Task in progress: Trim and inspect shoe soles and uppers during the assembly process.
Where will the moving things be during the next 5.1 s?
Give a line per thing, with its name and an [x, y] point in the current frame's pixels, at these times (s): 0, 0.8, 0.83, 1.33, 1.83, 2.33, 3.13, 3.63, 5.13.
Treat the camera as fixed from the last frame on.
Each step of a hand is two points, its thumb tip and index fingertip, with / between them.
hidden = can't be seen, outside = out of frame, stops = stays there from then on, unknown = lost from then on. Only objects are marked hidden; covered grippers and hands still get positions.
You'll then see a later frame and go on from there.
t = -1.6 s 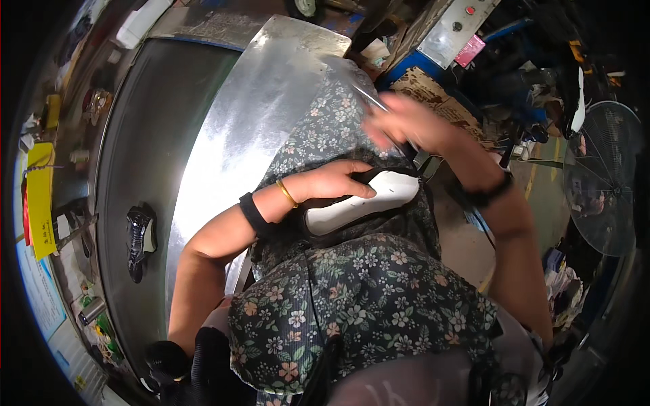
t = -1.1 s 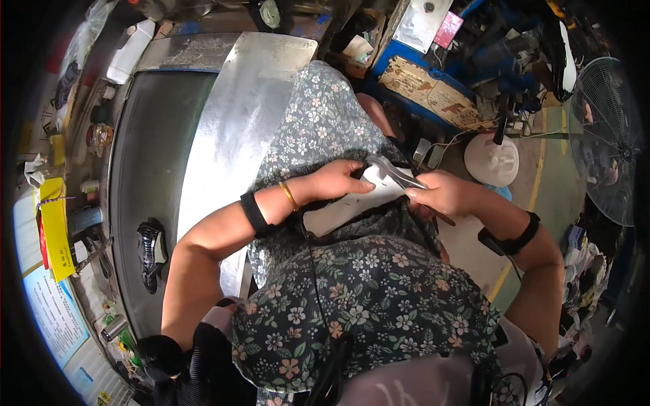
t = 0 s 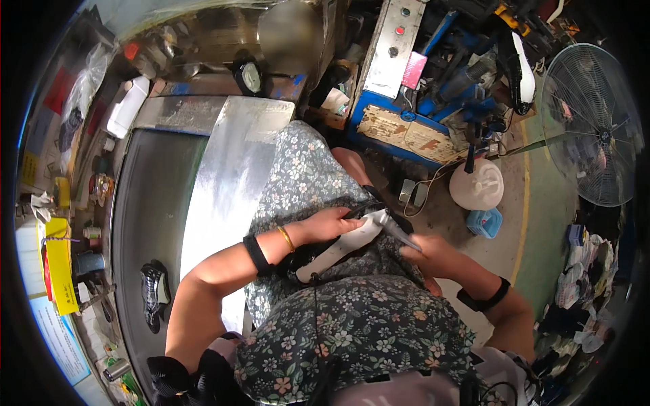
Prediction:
metal lasting pliers: [398, 232] [229, 171] stops
black shoe with white insole: [342, 246] [332, 246] [330, 246] [320, 186] [304, 213] [292, 205] [223, 206] [223, 206] [297, 209]
black shoe with white insole: [518, 71] [518, 71] [518, 71] [518, 71] [518, 71] [518, 71] [486, 52] [288, 215] [249, 75]
left hand: [360, 225]/[348, 214] [294, 288]/[299, 240] [291, 289]/[297, 242] [260, 158]/[271, 146] [273, 145]/[277, 158] [295, 222]/[278, 189] [286, 221]/[288, 211] [286, 191]/[273, 196] [255, 179]/[273, 194]
right hand: [398, 253]/[408, 251] [249, 182]/[244, 170] [245, 186]/[240, 174] [363, 171]/[349, 175] [280, 141]/[290, 138] [282, 124]/[260, 149] [486, 74]/[501, 55] [297, 181]/[257, 155] [306, 256]/[309, 205]

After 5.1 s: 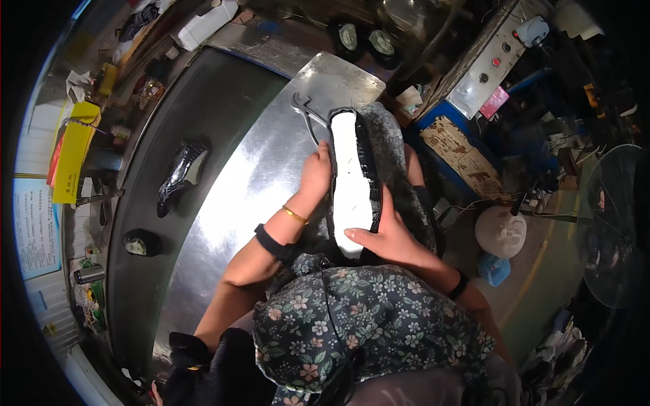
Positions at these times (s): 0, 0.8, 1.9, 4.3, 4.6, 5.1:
black shoe with white insole: [352, 183] [351, 181] [595, 129] stops
black shoe with white insole: [183, 176] [183, 176] [183, 176] [366, 190] [376, 178] [377, 195]
left hand: [324, 138]/[332, 160] [341, 150]/[329, 147] [338, 197]/[339, 182] [378, 136]/[376, 117] [377, 133]/[375, 116] [375, 158]/[372, 139]
right hand: [351, 231]/[370, 184] [344, 218]/[358, 176] [588, 149]/[600, 135] [375, 154]/[385, 131] [393, 157]/[384, 154] [381, 169]/[389, 165]

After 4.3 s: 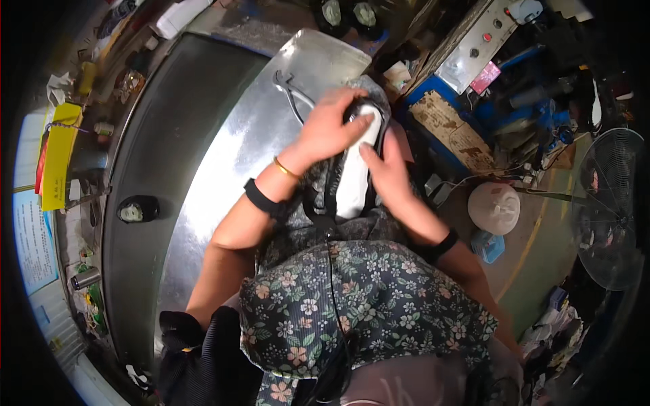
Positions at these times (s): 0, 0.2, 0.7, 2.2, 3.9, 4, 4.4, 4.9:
black shoe with white insole: [590, 101] [590, 101] [590, 101] [590, 101] [324, 126] [322, 103] outside outside
black shoe with white insole: [355, 162] [364, 150] [365, 171] [344, 152] [249, 132] [249, 132] [249, 126] [545, 85]
left hand: [365, 109]/[363, 89] [364, 105]/[363, 89] [364, 132]/[360, 113] [351, 182]/[323, 142] [221, 172]/[214, 161] [217, 174]/[212, 165] [256, 113]/[240, 105] [329, 155]/[322, 117]
right hand: [363, 127]/[373, 103] [382, 130]/[373, 127] [370, 143]/[378, 139] [354, 71]/[336, 83] [387, 123]/[368, 117] [391, 103]/[370, 98] [277, 71]/[280, 62] [536, 117]/[558, 95]

